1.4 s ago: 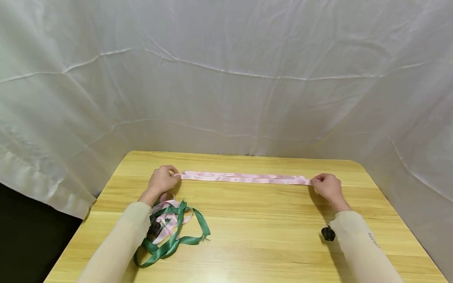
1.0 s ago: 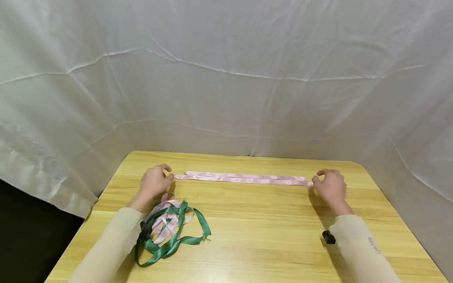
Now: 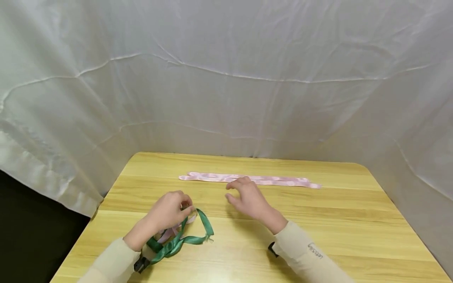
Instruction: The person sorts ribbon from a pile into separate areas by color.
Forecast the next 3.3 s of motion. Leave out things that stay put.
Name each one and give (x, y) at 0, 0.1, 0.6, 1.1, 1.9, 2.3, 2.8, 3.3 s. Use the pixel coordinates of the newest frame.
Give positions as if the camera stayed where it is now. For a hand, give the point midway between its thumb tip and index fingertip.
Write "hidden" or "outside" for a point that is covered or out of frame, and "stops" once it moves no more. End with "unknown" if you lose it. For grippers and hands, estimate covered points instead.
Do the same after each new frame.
pink satin ribbon: hidden hidden hidden (192, 218) (195, 218) (196, 213) (199, 203) (202, 196)
green satin ribbon: (204, 218) (204, 218) (204, 218) (203, 217) (212, 233) (219, 230) (216, 212) (222, 209)
green satin ribbon: (164, 252) (164, 252) (164, 252) (164, 252) (164, 252) (164, 252) (164, 252) (178, 247)

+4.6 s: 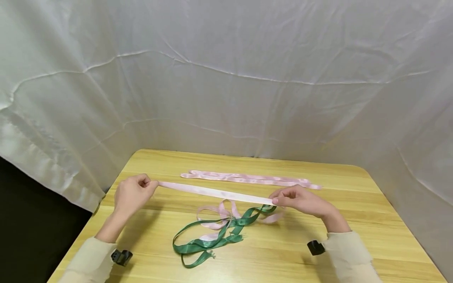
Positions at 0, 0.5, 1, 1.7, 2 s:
pink satin ribbon: hidden (234, 195) (240, 190) (244, 184) (244, 186)

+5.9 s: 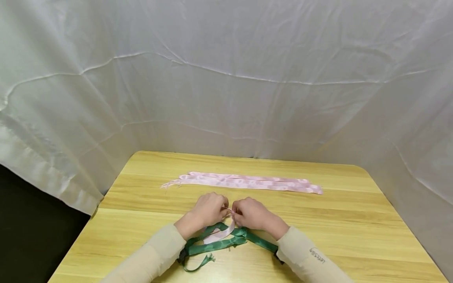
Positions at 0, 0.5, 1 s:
pink satin ribbon: (231, 215) (230, 207) (220, 194)
left hand: (228, 210) (226, 206) (216, 197)
right hand: (234, 215) (237, 207) (250, 195)

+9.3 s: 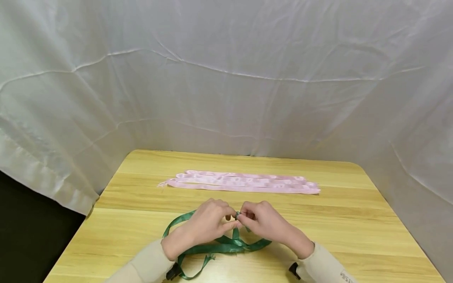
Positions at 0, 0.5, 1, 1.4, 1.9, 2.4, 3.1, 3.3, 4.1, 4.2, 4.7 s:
green satin ribbon: (244, 218) (236, 211) (235, 205) (233, 203) (229, 195) (230, 193) (230, 189) (231, 190) stops
left hand: (240, 223) (228, 212) (209, 203) (198, 200) (188, 194) (184, 192) stops
right hand: (240, 220) (244, 213) (258, 212) (265, 210) (270, 199) (270, 197) (278, 189) (281, 189) (287, 191) stops

